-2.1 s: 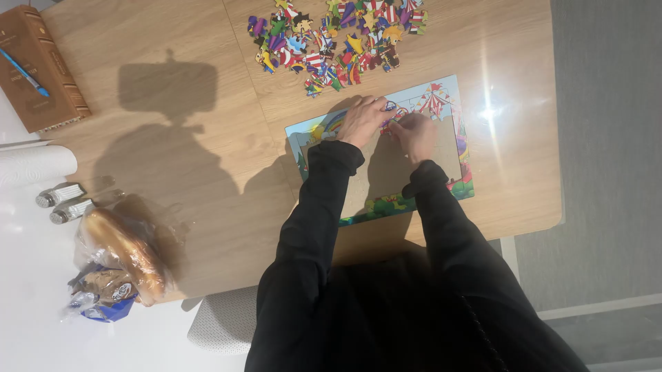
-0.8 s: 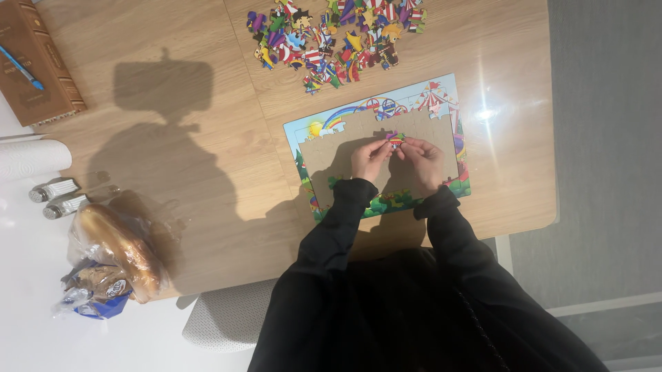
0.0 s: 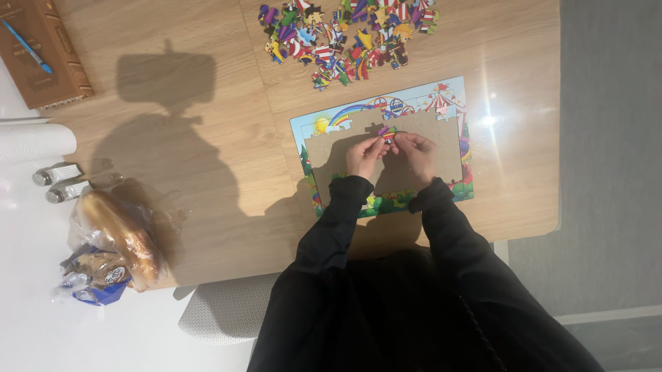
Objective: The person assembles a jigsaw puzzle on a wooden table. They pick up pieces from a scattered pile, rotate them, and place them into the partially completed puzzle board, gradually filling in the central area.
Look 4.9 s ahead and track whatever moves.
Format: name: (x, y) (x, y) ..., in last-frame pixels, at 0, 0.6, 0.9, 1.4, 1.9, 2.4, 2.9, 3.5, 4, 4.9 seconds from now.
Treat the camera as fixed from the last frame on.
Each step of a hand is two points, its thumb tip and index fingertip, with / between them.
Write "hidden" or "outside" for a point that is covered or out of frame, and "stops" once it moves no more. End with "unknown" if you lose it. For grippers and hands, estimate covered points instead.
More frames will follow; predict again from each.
purple and red striped puzzle piece: (388, 135) (384, 135) (391, 130) (438, 113) (430, 117) (485, 107) (491, 106) stops
left hand: (384, 140)/(384, 137) (381, 141)/(380, 137) (382, 140)/(382, 136) (386, 139)/(388, 137) (400, 134)/(403, 128) (461, 130)/(468, 112) (381, 89)/(380, 59) (382, 73)/(379, 42) (380, 77)/(372, 46) (351, 107)/(339, 86)
right hand: (396, 136)/(395, 136) (389, 136)/(388, 138) (396, 132)/(397, 133) (439, 122)/(436, 129) (437, 120)/(434, 125) (488, 108)/(482, 107) (387, 79)/(386, 54) (402, 70)/(397, 52) (405, 37)/(408, 10) (386, 90)/(380, 77)

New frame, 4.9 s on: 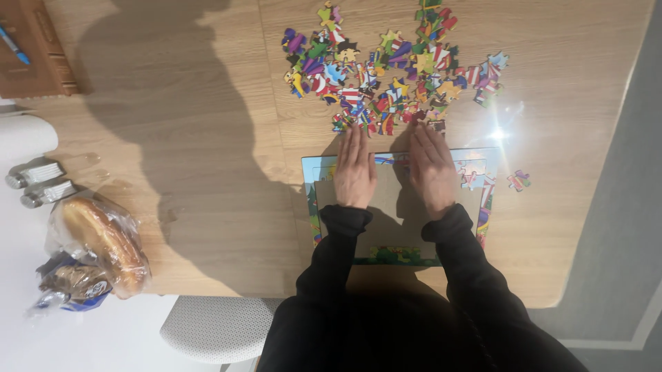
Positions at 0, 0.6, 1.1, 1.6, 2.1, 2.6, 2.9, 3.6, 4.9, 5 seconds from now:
pile of loose puzzle pieces: (390, 72) (386, 77) (386, 66) (388, 63) (386, 65) (383, 67) (380, 71) stops
left hand: (372, 153)/(363, 130) (371, 151)/(372, 125) (346, 144)/(332, 119) (320, 90)/(313, 58) (303, 108)/(289, 81) (300, 101)/(287, 74) (289, 116)/(266, 91) (287, 127)/(272, 104) (329, 72)/(322, 40) (330, 70)/(315, 41)
right hand: (414, 150)/(411, 135) (396, 146)/(392, 135) (352, 119)/(345, 105) (326, 114)/(317, 92) (323, 96)/(317, 71) (319, 131)/(307, 109) (330, 132)/(316, 121) (312, 147)/(296, 137) (350, 89)/(341, 67) (353, 93)/(344, 70)

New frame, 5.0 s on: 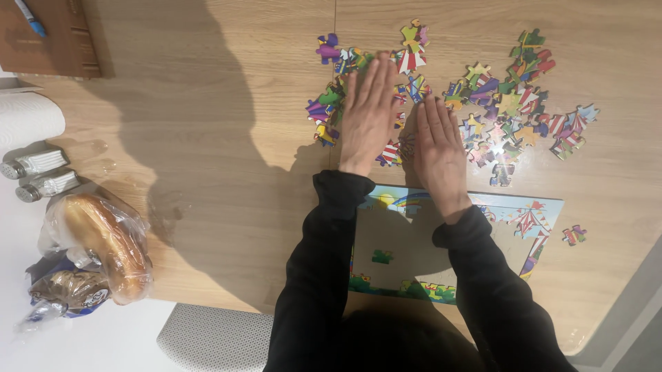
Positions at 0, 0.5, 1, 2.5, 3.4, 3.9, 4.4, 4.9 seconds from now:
pile of loose puzzle pieces: (453, 103) (447, 103) (442, 103) (445, 104) (436, 112) stops
left hand: (402, 99)/(392, 63) (398, 108)/(390, 75) (437, 143)/(434, 108) (480, 132)/(502, 104) (445, 180)/(453, 170) (452, 203)/(448, 201) (485, 191)/(507, 179) (492, 172)/(498, 155)
right hand: (424, 132)/(421, 105) (444, 141)/(439, 116) (467, 145)/(467, 118) (541, 145)/(556, 117) (511, 191)/(503, 184) (477, 210)/(473, 205) (524, 173)/(523, 176) (513, 157)/(536, 158)

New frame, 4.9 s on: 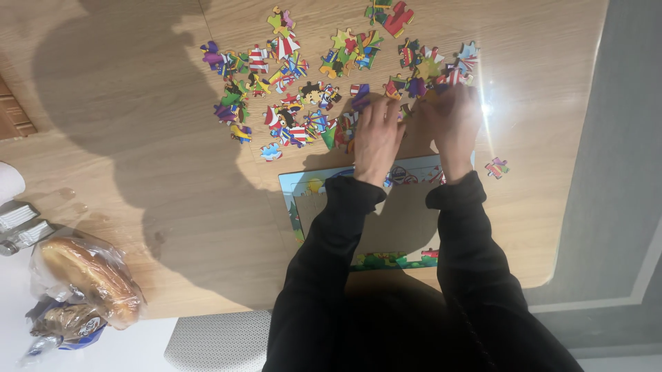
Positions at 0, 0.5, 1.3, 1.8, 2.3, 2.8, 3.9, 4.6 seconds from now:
orange-haired face puzzle piece: hidden hidden (392, 154) (382, 171) (385, 186) (383, 194) (386, 200) (376, 200)
left hand: (402, 122)/(396, 106) (393, 116)/(393, 110) (391, 172)/(385, 157) (386, 183)/(379, 174) (375, 191)/(372, 183) (373, 194)/(371, 186) (383, 207)/(374, 194) (372, 204)/(364, 192)
right hand: (425, 104)/(443, 98) (417, 109)/(436, 103) (397, 157)/(398, 147) (390, 177)/(392, 169) (383, 193)/(387, 184) (382, 201)/(384, 195) (388, 207)/(388, 208) (377, 213)/(381, 214)

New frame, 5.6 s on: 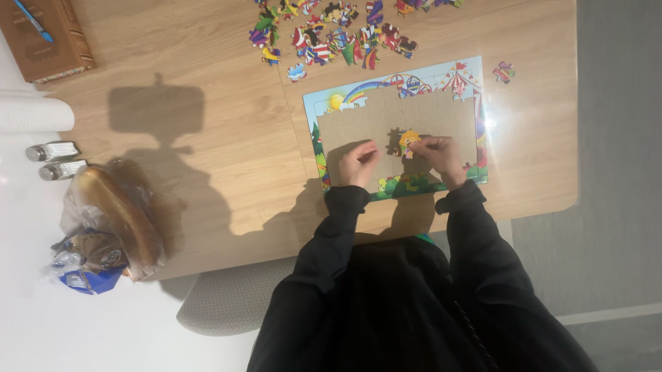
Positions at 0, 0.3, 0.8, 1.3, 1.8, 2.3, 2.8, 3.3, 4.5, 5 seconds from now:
left hand: (381, 154)/(374, 144) (382, 165)/(379, 155) (394, 154)/(394, 147) (393, 155)/(393, 150) (392, 154)/(392, 149) (392, 153)/(393, 151) (399, 167)/(393, 150) (399, 169)/(392, 150) (401, 166)/(394, 150) (406, 168)/(402, 149)
right hand: (406, 144)/(411, 149) (420, 150)/(422, 153) (405, 150)/(407, 149) (411, 148)/(415, 140) (410, 149)/(408, 146) (410, 148)/(409, 144) (417, 159)/(418, 146) (413, 168)/(413, 145) (421, 165)/(418, 152) (410, 168)/(411, 144)

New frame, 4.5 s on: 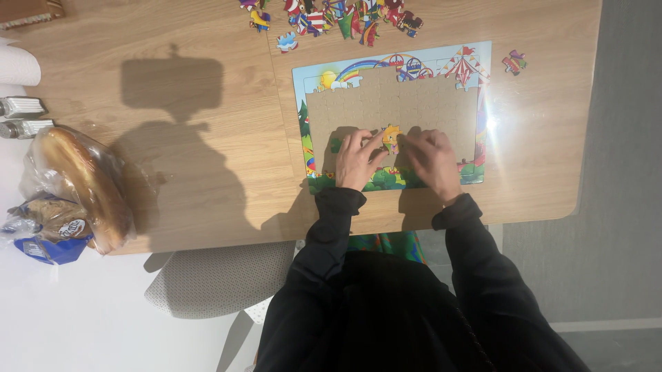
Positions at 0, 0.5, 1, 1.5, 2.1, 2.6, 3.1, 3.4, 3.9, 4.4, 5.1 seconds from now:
orange-haired face puzzle piece: (391, 137) (390, 138) (392, 138) (376, 133) stops
lime green and pink puzzle piece: hidden hidden hidden hidden hidden outside outside outside outside outside (363, 47)
left hand: (386, 153)/(381, 135) (392, 156)/(390, 135) (392, 163)/(386, 126) (388, 160)/(376, 120) (367, 129)/(357, 103) (336, 61)/(324, 38) outside outside outside outside (336, 18)/(337, 6)
right hand: (408, 154)/(406, 138) (397, 157)/(399, 131) (400, 157)/(401, 123) (395, 162)/(401, 120) (365, 145)/(376, 108) (340, 68)/(348, 36) (333, 18)/outside outside outside outside (356, 17)/outside

